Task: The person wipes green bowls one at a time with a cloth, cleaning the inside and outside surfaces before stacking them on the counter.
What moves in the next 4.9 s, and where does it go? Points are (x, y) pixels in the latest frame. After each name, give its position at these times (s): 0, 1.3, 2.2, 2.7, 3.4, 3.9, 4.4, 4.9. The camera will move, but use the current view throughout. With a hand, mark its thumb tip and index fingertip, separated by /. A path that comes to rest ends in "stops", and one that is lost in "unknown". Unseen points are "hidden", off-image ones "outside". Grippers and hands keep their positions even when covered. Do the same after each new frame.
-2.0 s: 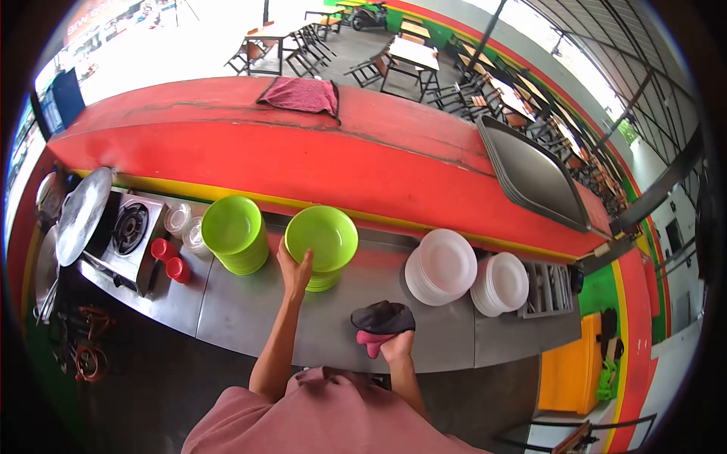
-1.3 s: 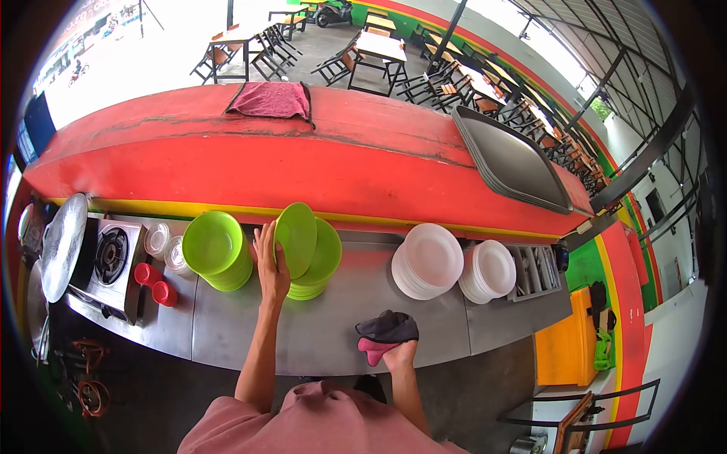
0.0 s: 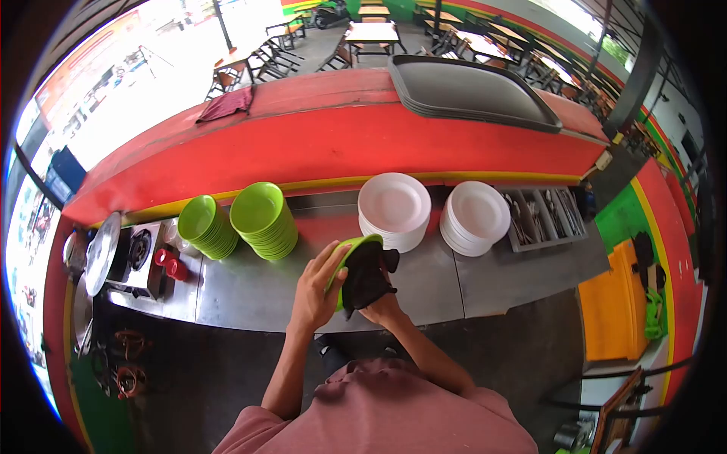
dark grey and pink cloth: (368, 276) (344, 294) (355, 304) (354, 308) (358, 298) (361, 311) (368, 315) (375, 306)
green bowl: (350, 268) (324, 260) (329, 269) (329, 277) (339, 288) (349, 284) (345, 287) (351, 288)
left hand: (344, 271)/(347, 246) (320, 272)/(302, 231) (335, 283)/(307, 251) (329, 289)/(310, 255) (343, 298)/(327, 266) (347, 290)/(329, 264) (352, 298)/(323, 268) (352, 299)/(330, 260)
right hand: (352, 290)/(353, 270) (331, 314)/(322, 294) (330, 314)/(326, 292) (336, 323)/(330, 302) (340, 322)/(336, 297) (341, 341)/(335, 319) (341, 337)/(338, 315) (366, 304)/(360, 289)

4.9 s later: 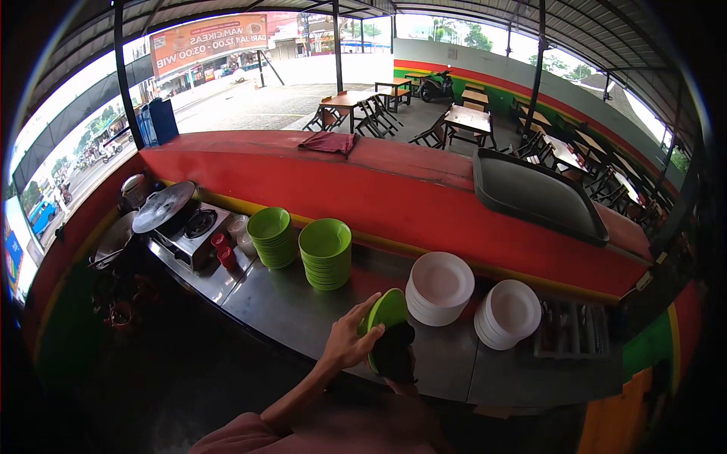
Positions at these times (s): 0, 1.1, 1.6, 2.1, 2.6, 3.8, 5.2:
dark grey and pink cloth: (394, 352) (384, 361) (364, 373) (373, 366) (381, 374) (429, 358) (404, 353)
green bowl: (385, 320) (388, 321) (393, 331) (390, 340) (411, 356) (394, 343) hidden
left hand: (382, 328)/(377, 293) (378, 335)/(373, 302) (376, 341)/(380, 311) (371, 348)/(380, 315) (399, 353)/(400, 333) (371, 318)/(386, 325) (388, 331)/(386, 348)
right hand: (387, 347)/(388, 334) (370, 358)/(378, 346) (359, 388)/(368, 368) (361, 371)/(369, 353) (367, 372)/(374, 355) (434, 350)/(426, 343) (381, 360)/(384, 344)

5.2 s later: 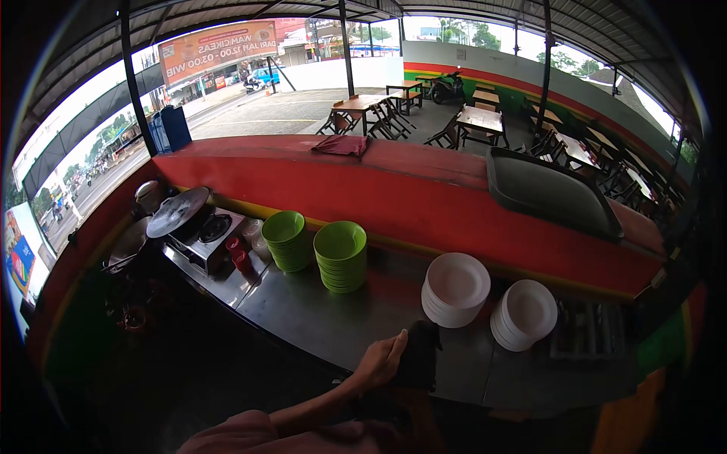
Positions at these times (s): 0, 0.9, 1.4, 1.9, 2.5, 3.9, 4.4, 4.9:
dark grey and pink cloth: (419, 354) (420, 355) (392, 337) (390, 326) (388, 354) (339, 280) (347, 302) (369, 295)
green bowl: hidden (392, 334) (385, 325) (375, 324) (380, 338) (398, 332) stops
green bowl: (340, 241) (340, 241) (340, 241) (340, 241) (340, 241) (341, 243) (322, 225) (334, 244)
left hand: (403, 332)/(401, 350) (370, 310)/(371, 332) (370, 299)/(360, 312) (363, 295)/(373, 296) (371, 319)/(367, 327) (327, 248)/(317, 238) (312, 225)/(313, 215) (319, 227)/(329, 228)
right hand: (396, 362)/(399, 345) (403, 345)/(406, 336) (393, 317)/(395, 315) (387, 315)/(397, 312) (381, 344)/(399, 337) (327, 283)/(328, 273) (332, 302)/(336, 289) (336, 299)/(350, 285)

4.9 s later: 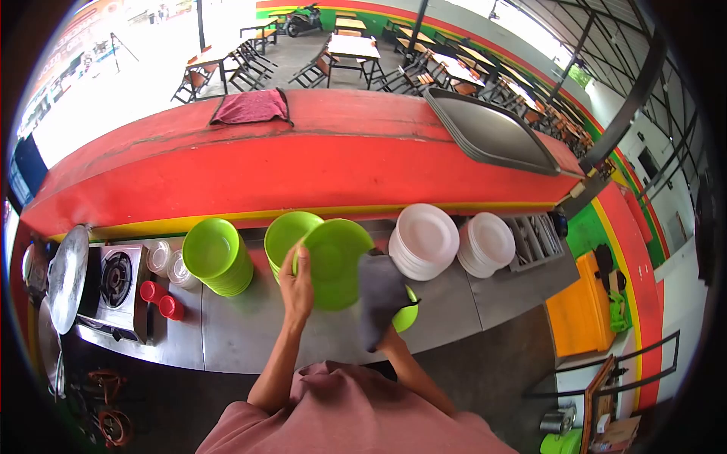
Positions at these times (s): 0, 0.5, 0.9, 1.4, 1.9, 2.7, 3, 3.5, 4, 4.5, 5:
dark grey and pink cloth: (381, 295) (339, 322) (347, 334) (313, 400) (302, 432) (306, 395) (319, 382) (306, 416) (300, 443) outside outside
green bowl: (335, 263) (345, 277) (339, 309) (305, 377) (297, 419) (315, 370) (310, 362) (322, 410) (294, 435) (321, 450) (341, 423)
left hand: (303, 249)/(308, 241) (328, 267)/(329, 257) (332, 293)/(334, 281) (289, 374)/(303, 344) (283, 415)/(297, 391) (296, 368)/(305, 349) (294, 351)/(309, 330) (309, 395)/(324, 382) (280, 424)/(297, 403) (306, 442)/(322, 426) (293, 420)/(309, 394)
right hand: (344, 316)/(351, 293) (324, 350)/(319, 322) (335, 349)/(333, 333) (303, 400)/(303, 386) (289, 433)/(292, 426) (284, 400)/(289, 387) (309, 389)/(314, 375) (275, 427)/(279, 406) outside/(282, 442) outside (371, 448)/(375, 438)

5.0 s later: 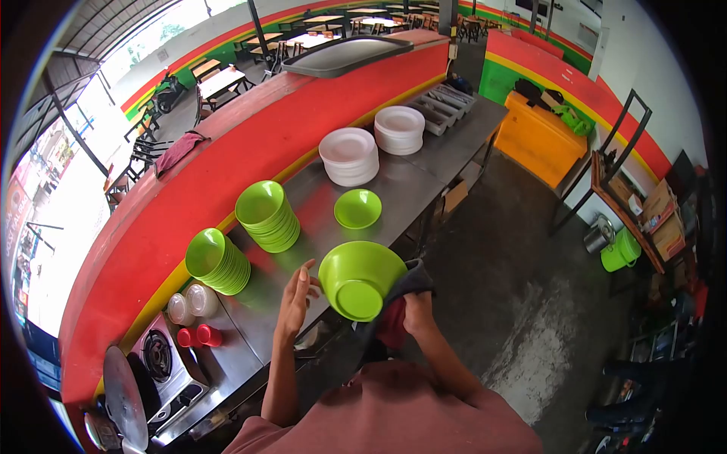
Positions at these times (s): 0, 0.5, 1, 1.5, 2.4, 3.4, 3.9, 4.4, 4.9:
dark grey and pink cloth: (398, 304) (397, 279) (409, 310) (371, 325) (364, 335) (385, 273) (389, 230) (389, 210) (391, 241)
green bowl: (360, 280) (359, 308) (363, 310) (357, 299) (333, 299) (356, 255) (359, 216) (356, 201) (356, 203)
left hand: (303, 271)/(313, 261) (327, 277)/(349, 289) (318, 284)/(343, 292) (339, 303)/(354, 313) (293, 309)/(312, 326) (333, 259)/(333, 260) (344, 220)/(344, 224) (350, 214)/(342, 215) (347, 218)/(334, 223)
right hand: (399, 285)/(396, 276) (397, 300)/(386, 279) (396, 327)/(391, 310) (360, 341)/(354, 327) (374, 308)/(355, 304) (384, 261)/(383, 265) (387, 222)/(385, 225) (385, 202)/(386, 207) (389, 224)/(383, 235)

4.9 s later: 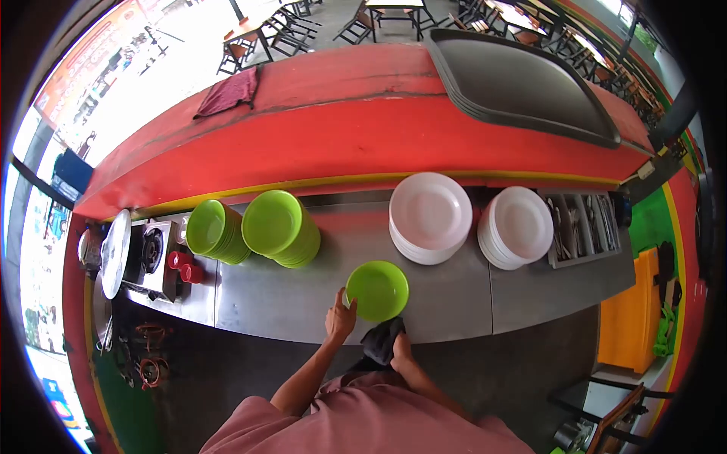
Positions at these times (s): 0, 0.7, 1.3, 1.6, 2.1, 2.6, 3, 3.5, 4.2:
dark grey and pink cloth: (383, 340) (293, 288) (304, 338) (250, 316) (247, 295) (236, 297) (252, 298) (218, 302) (211, 292)
green bowl: (271, 221) (271, 222) (222, 229) (209, 255) (215, 285) (187, 275) (180, 274) (200, 275) (201, 262)
left hand: (353, 300)/(341, 289) (258, 229)/(246, 214) (210, 227)/(215, 212) (193, 246)/(205, 230) (204, 285)/(213, 269) (179, 274)/(185, 258) (174, 269)/(179, 254) (191, 273)/(196, 257) (198, 274)/(197, 246)
right hand: (397, 326)/(386, 326) (313, 290)/(304, 270) (335, 352)/(317, 333) (269, 342)/(262, 310) (239, 312)/(234, 296) (240, 315)/(238, 305) (271, 310)/(261, 282) (211, 325)/(207, 302) (208, 309)/(202, 286)

